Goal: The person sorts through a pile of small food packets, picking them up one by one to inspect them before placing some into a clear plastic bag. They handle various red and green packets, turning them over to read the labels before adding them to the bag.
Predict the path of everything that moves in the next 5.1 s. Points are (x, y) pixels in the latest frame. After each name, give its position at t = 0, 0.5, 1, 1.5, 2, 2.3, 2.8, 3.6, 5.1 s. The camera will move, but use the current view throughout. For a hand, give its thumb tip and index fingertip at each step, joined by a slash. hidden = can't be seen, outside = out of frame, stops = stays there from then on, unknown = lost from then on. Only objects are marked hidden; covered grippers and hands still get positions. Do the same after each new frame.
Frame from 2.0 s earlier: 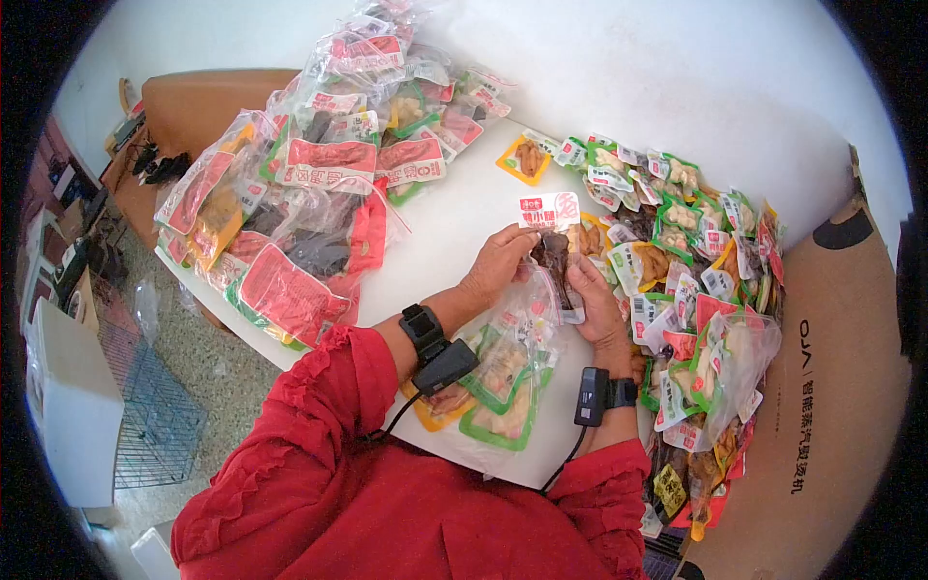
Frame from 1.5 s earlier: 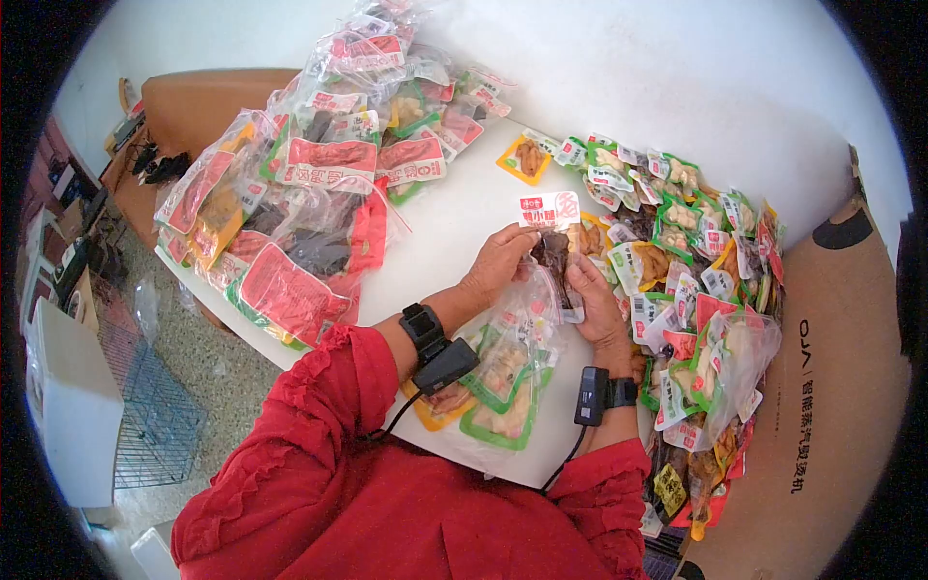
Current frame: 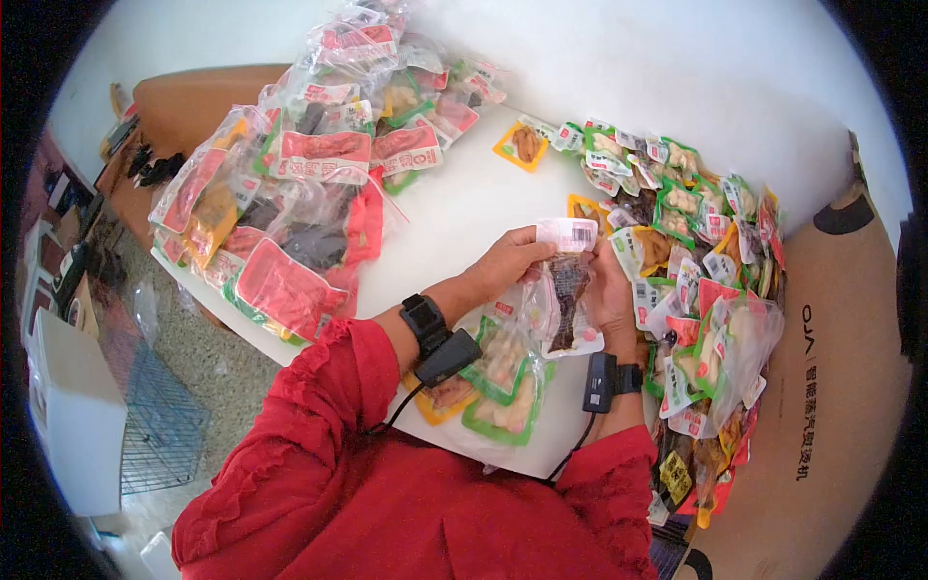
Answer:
dark duck leg packet with white label: (568, 286) (569, 292) (572, 288) (552, 227) (546, 220) (548, 218) (541, 202) (587, 264) (518, 383)
left hand: (553, 245)/(561, 246) (551, 251)/(561, 254) (563, 265)/(573, 261) (542, 225)/(545, 220) (540, 221)/(542, 216) (539, 221)/(540, 222) (553, 227)/(552, 219) (569, 287)/(581, 277) (579, 252)/(568, 250)
right hand: (605, 243)/(584, 232) (597, 247)/(579, 233) (603, 242)/(586, 230) (615, 240)/(588, 230) (589, 246)/(581, 233) (577, 250)/(570, 230) (566, 251)/(559, 218) (620, 226)/(618, 214) (575, 306)/(565, 310)

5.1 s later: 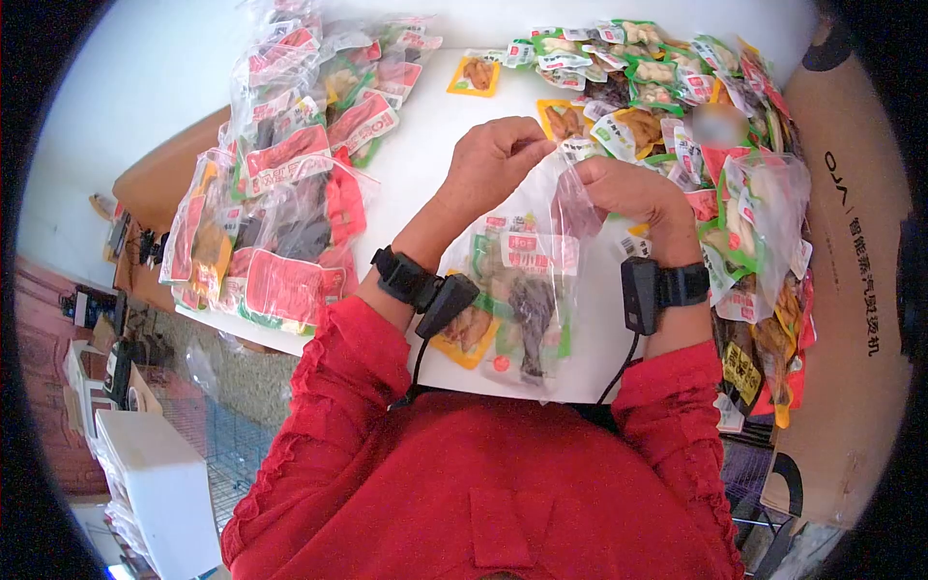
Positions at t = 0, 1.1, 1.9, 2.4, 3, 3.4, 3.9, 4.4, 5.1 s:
dark duck leg packet with white label: (531, 304) (547, 286) (546, 286) (546, 286) (546, 286) (546, 286) (549, 268) (545, 274) (545, 274)
clear zip bag filled with snack packets: (515, 283) (524, 271) (526, 267) (531, 266) (528, 271) (529, 269) (529, 256) stops
red and white snack packet: hidden hidden (723, 167) (723, 167) (723, 167) (723, 167) (723, 167) (722, 170) (695, 72)
empty clear zip bag: (768, 225) (768, 225) (768, 225) (805, 180) (769, 246) stops
green chicken feet packet: hidden (739, 219) (739, 219) (739, 219) (739, 219) (632, 292) (596, 148) (578, 152) (578, 152)
left hand: (546, 147)/(535, 150) (531, 159)/(531, 167) (529, 163)/(528, 172) (527, 166)/(529, 171) (530, 165)/(530, 173) (531, 164)/(530, 171) (528, 156)/(529, 173) (528, 148)/(534, 152) (509, 148)/(520, 140)
right hand: (562, 204)/(557, 213) (559, 192)/(572, 187) (687, 179)/(700, 123) (820, 204)/(823, 177) (663, 424)/(652, 354) (650, 360)/(622, 316) (610, 225)/(575, 173) (708, 190)/(719, 181) (735, 43)/(739, 51)

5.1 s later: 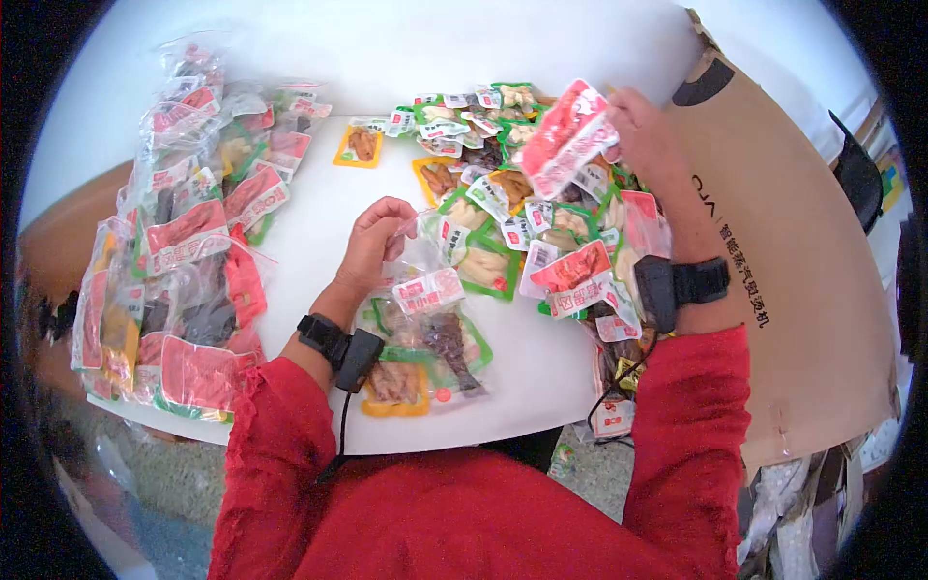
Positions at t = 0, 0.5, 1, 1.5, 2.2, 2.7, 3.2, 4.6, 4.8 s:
red and white snack packet: (568, 138) (393, 205) (403, 211) (428, 209) (427, 190) (421, 189) (437, 202) (423, 185) (420, 184)
left hand: (399, 223)/(408, 214) (378, 193)/(386, 212) (396, 202)/(403, 202) (394, 210)/(401, 216) (418, 214)/(429, 214) (399, 215)/(401, 194) (407, 242)/(423, 198) (400, 215)/(405, 202) (392, 209)/(398, 196)
right hand: (610, 109)/(612, 114) (435, 207)/(425, 205) (442, 209)/(426, 209) (473, 188)/(452, 184) (466, 196)/(454, 197) (474, 189)/(449, 184) (458, 198)/(443, 187) (466, 194)/(464, 172) (463, 202)/(454, 162)

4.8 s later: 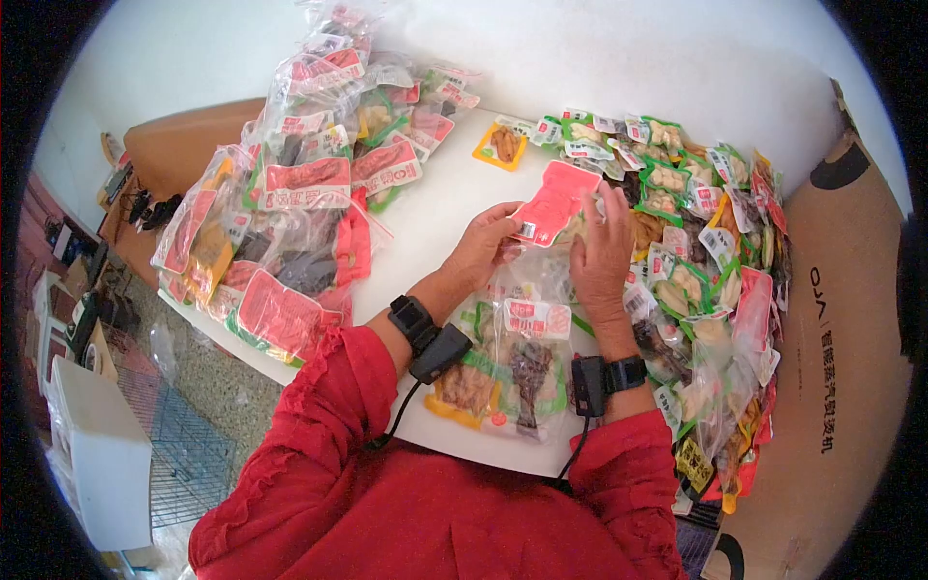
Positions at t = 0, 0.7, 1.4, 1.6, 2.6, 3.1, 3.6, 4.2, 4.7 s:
dark duck leg packet with white label: (531, 364) (531, 364) (534, 366) (533, 369) (529, 414) (531, 383) (534, 386) hidden hidden
clear zip bag filled with snack packets: (508, 349) (508, 350) (511, 345) (512, 346) (513, 353) (500, 347) (498, 351) (544, 298) (531, 175)
red and white snack packet: (555, 203) (595, 211) (628, 202) (596, 196) (515, 344) (507, 335) (506, 342) (541, 321) (530, 210)
small yellow snack packet: (503, 144) (503, 144) (503, 144) (503, 144) (503, 144) (508, 144) (520, 162) hidden hidden
left hand: (521, 220)/(530, 208) (543, 239)/(549, 229) (546, 227)/(554, 222) (561, 249)/(573, 237) (575, 232)/(564, 222) (512, 153)/(510, 148) (522, 210)/(528, 187) (558, 226)/(560, 229) (527, 116)/(535, 131)
right hand: (593, 233)/(594, 191) (610, 220)/(598, 208) (642, 214)/(632, 199) (613, 207)/(601, 196) (553, 311)/(542, 313) (528, 290)/(531, 267) (526, 276)/(532, 277) (608, 219)/(601, 218) (609, 209)/(644, 172)

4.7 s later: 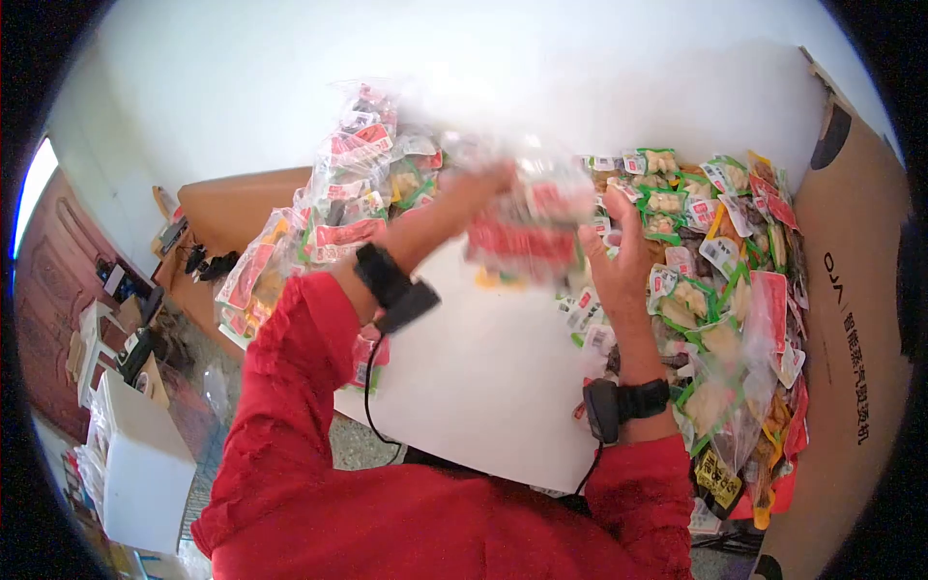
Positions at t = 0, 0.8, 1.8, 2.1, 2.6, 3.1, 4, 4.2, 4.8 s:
clear zip bag filled with snack packets: (525, 217) (484, 150) (497, 168) (487, 157) stops
red and white snack packet: (522, 246) (488, 166) (510, 174) (503, 174) (490, 172) stops
empty clear zip bag: (735, 389) (735, 389) (735, 389) (735, 389) (738, 391) (741, 394) (623, 229) (590, 266) (608, 307)
left hand: (508, 169)/(519, 180) (480, 123)/(472, 131) (513, 149)/(517, 134) (567, 182)/(579, 154) (603, 359)/(623, 350) (698, 396)/(725, 391) (618, 331)/(606, 331) (625, 336)/(610, 352) (602, 263)/(585, 283)
right hand: (580, 233)/(608, 196) (536, 281)/(532, 273) (536, 288)/(535, 287) (522, 280)/(522, 277) (791, 254)/(778, 225) unknown

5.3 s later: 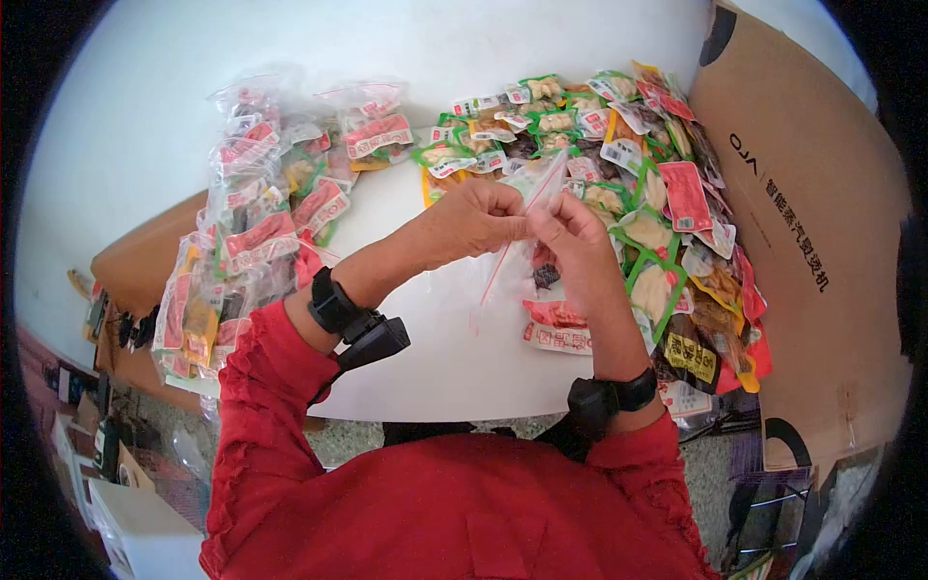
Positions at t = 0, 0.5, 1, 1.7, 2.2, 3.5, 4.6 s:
empty clear zip bag: (500, 246) (478, 246) (429, 325) (426, 346) (451, 328) (489, 323) (496, 329)
green chicken feet packet: (652, 293) (652, 293) (652, 293) (644, 299) (649, 278) (494, 231) (497, 228)
left hand: (533, 226)/(511, 239) (473, 208)/(493, 198) (463, 268)/(463, 268) (479, 261)/(464, 269) (488, 242)/(476, 253) (469, 189)/(481, 187) (475, 204)/(486, 198)
right hand: (545, 211)/(539, 215) (531, 214)/(513, 218) (561, 312)/(571, 288) (647, 357)/(650, 311) (646, 318)/(641, 297) (503, 197)/(503, 210) (507, 198)/(509, 207)

